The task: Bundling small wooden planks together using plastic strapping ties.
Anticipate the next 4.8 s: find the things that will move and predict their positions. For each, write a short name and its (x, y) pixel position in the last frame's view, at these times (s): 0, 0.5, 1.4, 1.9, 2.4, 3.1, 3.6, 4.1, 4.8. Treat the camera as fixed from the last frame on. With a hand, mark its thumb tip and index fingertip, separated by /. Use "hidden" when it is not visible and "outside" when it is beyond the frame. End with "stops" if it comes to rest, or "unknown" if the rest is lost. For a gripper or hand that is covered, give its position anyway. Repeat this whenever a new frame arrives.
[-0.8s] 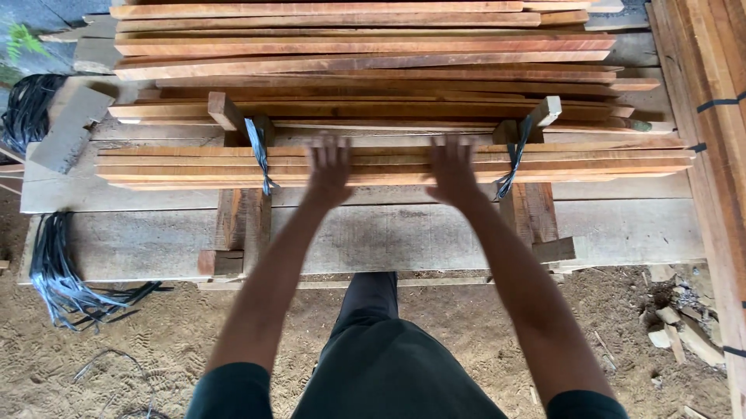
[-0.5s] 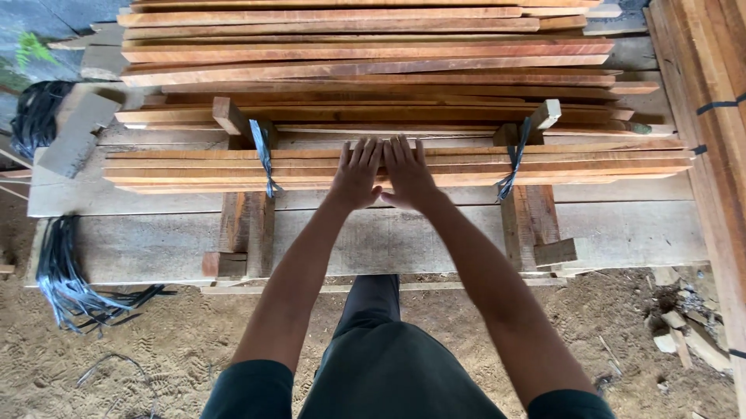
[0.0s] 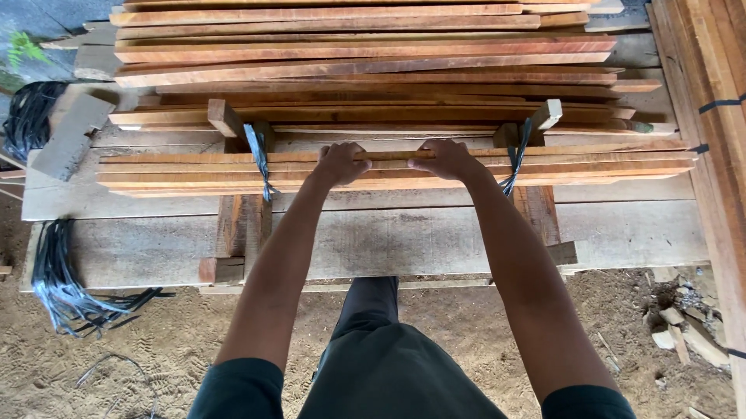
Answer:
strapped bundle of wooden planks: (396, 170) (397, 171) (397, 170) (395, 168) (397, 170) (398, 170) (394, 169) (394, 193) (398, 196)
left hand: (369, 168)/(362, 156) (372, 167)/(362, 158) (315, 194)/(300, 158) (319, 194)/(302, 155) (355, 190)/(333, 158) (357, 189)/(334, 157) (356, 189)/(330, 158) (355, 216)/(326, 185) (358, 210)/(332, 179)
right hand: (411, 167)/(420, 157) (414, 182)/(420, 155) (437, 190)/(454, 154) (433, 189)/(452, 156) (433, 187)/(447, 141) (437, 186)/(454, 155) (435, 190)/(456, 158) (432, 213)/(453, 184) (435, 208)/(452, 175)

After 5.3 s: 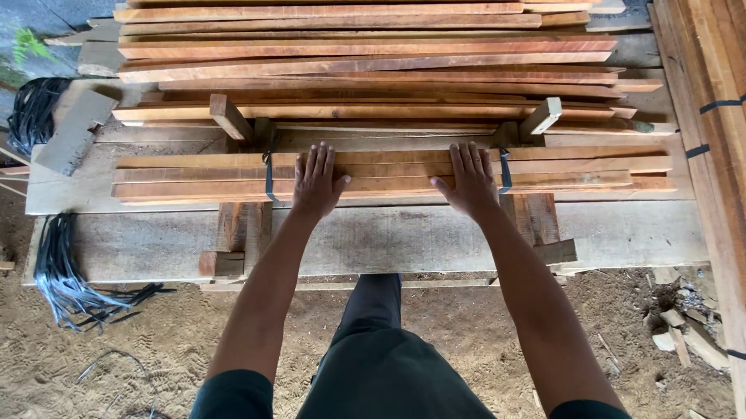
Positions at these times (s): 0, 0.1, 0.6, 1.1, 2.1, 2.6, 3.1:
left hand: (347, 180)/(332, 149) (350, 190)/(331, 153) (355, 199)/(337, 151) (355, 190)/(338, 142) (351, 189)/(345, 138) (347, 173)/(344, 141) (338, 166)/(342, 146)

